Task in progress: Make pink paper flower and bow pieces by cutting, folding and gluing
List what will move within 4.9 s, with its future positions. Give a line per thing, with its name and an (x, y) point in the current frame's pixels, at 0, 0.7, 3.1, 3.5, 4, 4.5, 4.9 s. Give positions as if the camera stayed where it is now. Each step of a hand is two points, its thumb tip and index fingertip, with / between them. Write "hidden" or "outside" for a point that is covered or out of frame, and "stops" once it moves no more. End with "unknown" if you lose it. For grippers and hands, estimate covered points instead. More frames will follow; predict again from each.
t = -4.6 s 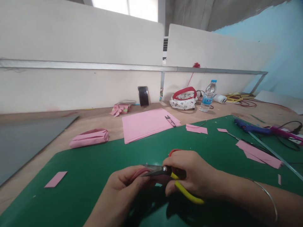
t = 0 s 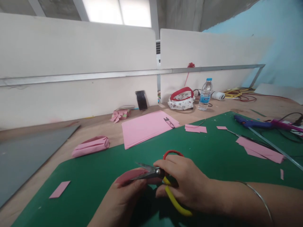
scissors with yellow and red handles: (165, 177) (165, 177) (172, 167) (170, 176) (170, 168) (171, 170) (172, 167)
folded pink paper piece with rounded edge: (136, 175) (136, 176) (152, 186) (154, 195) (156, 187) (153, 188) (153, 191)
right hand: (157, 196)/(156, 173) (153, 201)/(158, 176) (167, 190)/(159, 173) (168, 199)/(155, 181) (165, 184)/(158, 169) (166, 185)/(159, 171) (167, 187)/(158, 168)

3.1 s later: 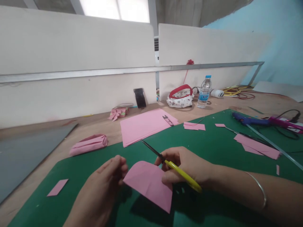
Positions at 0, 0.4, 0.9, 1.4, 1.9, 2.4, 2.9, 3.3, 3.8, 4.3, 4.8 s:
scissors with yellow and red handles: (169, 164) (167, 173) (168, 165) (169, 167) (170, 164) (169, 166) (175, 159) (175, 165) (174, 169) (173, 171) (173, 172)
folded pink paper piece with rounded edge: (150, 183) (151, 192) (153, 184) (151, 185) (150, 188) (152, 192) (138, 168) (127, 163) (130, 165) stops
right hand: (164, 187)/(156, 170) (165, 195)/(153, 178) (163, 181)/(156, 166) (164, 182)/(157, 168) (165, 183)/(155, 165) (165, 188)/(155, 168) (159, 174)/(157, 159) (162, 175)/(158, 176) (162, 184)/(161, 181) (161, 187)/(168, 184) (161, 189)/(167, 186)

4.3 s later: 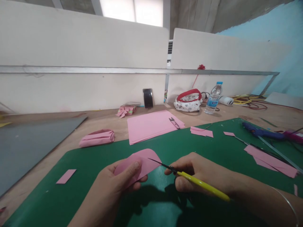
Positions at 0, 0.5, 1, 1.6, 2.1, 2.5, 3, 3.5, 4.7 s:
scissors with yellow and red handles: (184, 175) (182, 176) (183, 177) (182, 178) (180, 180) (180, 181) (179, 183) (179, 183) (176, 188)
folded pink paper piece with rounded edge: (141, 164) (140, 165) (140, 166) (140, 166) (145, 170) (144, 171) (148, 175) (148, 177) (155, 187)
left hand: (146, 159)/(145, 173) (146, 160)/(145, 173) (147, 161)/(146, 172) (147, 159)/(150, 166) (151, 162)/(149, 186) (151, 163)/(158, 172) (152, 168)/(160, 170) (153, 170)/(161, 170) (166, 183)/(167, 183)
right hand: (173, 190)/(177, 188) (171, 192)/(175, 190) (172, 200)/(181, 194) (171, 198)/(183, 197) (169, 200)/(184, 196) (170, 207)/(183, 197) (167, 207)/(182, 197) (167, 206)/(181, 196) (176, 193)/(170, 185)

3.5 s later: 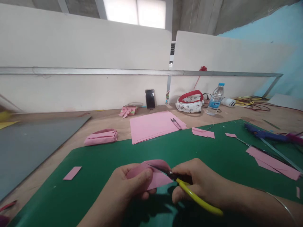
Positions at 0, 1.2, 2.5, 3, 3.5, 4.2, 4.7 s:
scissors with yellow and red handles: (180, 182) (178, 186) (183, 184) (192, 158) (179, 183) (189, 170) (180, 166)
folded pink paper piece with rounded edge: (151, 175) (157, 184) (153, 178) (158, 191) (168, 214) (166, 190) (156, 166)
left hand: (156, 169)/(163, 168) (168, 180)/(169, 181) (160, 173)/(163, 174) (167, 184)/(173, 187) (179, 210)/outside (168, 187)/(170, 170) (162, 172)/(157, 159)
right hand: (169, 203)/(182, 194) (178, 192)/(172, 183) (186, 189)/(166, 164) (178, 171)/(172, 158) (174, 205)/(163, 187) (175, 176)/(169, 161) (165, 179)/(166, 162)

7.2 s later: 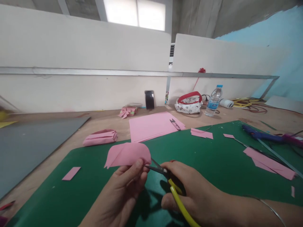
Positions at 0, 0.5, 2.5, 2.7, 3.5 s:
folded pink paper piece with rounded edge: (129, 156) (132, 158) hidden hidden (140, 167)
right hand: (161, 206)/(162, 182) (157, 202)/(158, 181) (158, 198)/(175, 193) stops

